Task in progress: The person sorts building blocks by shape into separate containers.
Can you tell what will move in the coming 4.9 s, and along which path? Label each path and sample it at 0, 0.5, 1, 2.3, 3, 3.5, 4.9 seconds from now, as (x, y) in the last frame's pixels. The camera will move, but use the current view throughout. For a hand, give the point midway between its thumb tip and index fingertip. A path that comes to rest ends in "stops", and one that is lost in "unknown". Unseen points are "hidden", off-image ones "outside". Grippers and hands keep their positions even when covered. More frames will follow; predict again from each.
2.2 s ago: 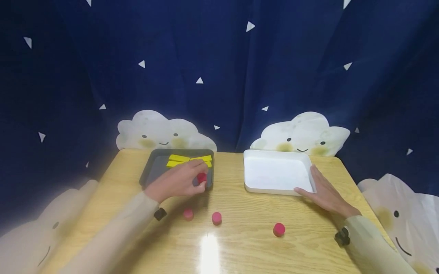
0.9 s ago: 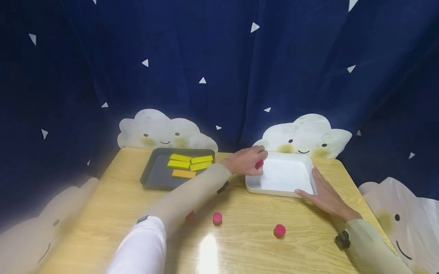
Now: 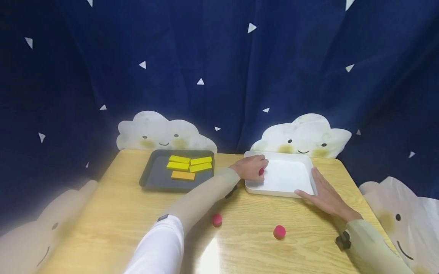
left hand: (263, 173) (267, 171) (265, 171) (216, 191) (197, 206) (195, 215) (196, 211)

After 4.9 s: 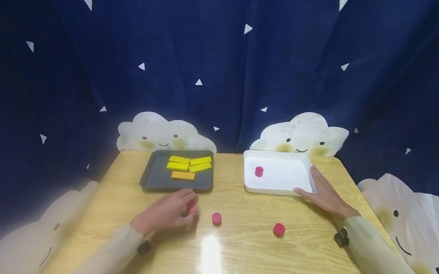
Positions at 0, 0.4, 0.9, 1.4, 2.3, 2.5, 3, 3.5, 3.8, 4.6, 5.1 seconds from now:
pink cylinder block: (192, 209) (212, 195) (240, 183) (259, 174) (279, 166) (280, 168) (276, 172) stops
left hand: (196, 209) (216, 198) (245, 185) (262, 174) (283, 167) (282, 168) (278, 171) (278, 170) (279, 168) (268, 169) (254, 181)

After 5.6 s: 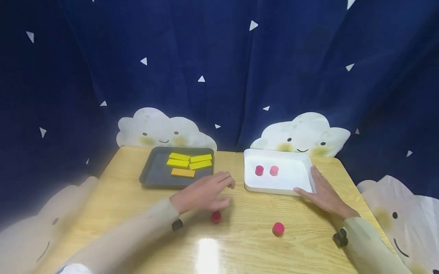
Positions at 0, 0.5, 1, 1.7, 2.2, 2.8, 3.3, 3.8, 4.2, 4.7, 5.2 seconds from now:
red cylinder block: (216, 217) (216, 217) (217, 215) (217, 216) (217, 217) (209, 219) (221, 206) (240, 183) (260, 171) (291, 167) (293, 168)
left hand: (234, 193) (223, 205) (221, 212) (222, 217) (220, 218) (213, 221) (225, 209) (244, 186) (264, 172) (293, 170) (296, 169)

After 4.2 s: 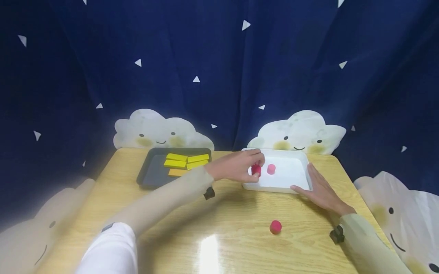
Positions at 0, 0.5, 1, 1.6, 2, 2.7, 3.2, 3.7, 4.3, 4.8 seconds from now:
red cylinder block: (256, 170) (287, 166) (290, 167) (288, 170) stops
left hand: (260, 171) (290, 168) (293, 167) (290, 171) (291, 171) (293, 173) (293, 189) (288, 205) (284, 221) (282, 226)

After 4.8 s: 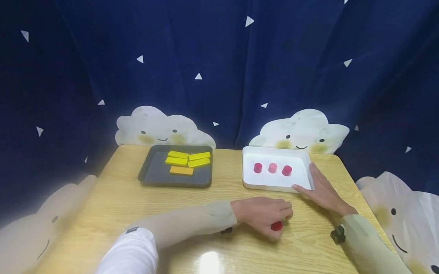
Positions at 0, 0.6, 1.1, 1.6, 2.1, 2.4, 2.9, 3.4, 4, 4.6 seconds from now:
red cylinder block: (276, 225) (276, 227) (276, 227) (276, 227) (269, 228) (262, 222) (268, 188) (273, 172) (270, 173) (267, 173)
left hand: (284, 225) (282, 227) (281, 227) (280, 228) (271, 228) (265, 223) (271, 189) (276, 173) (274, 174) (270, 175)

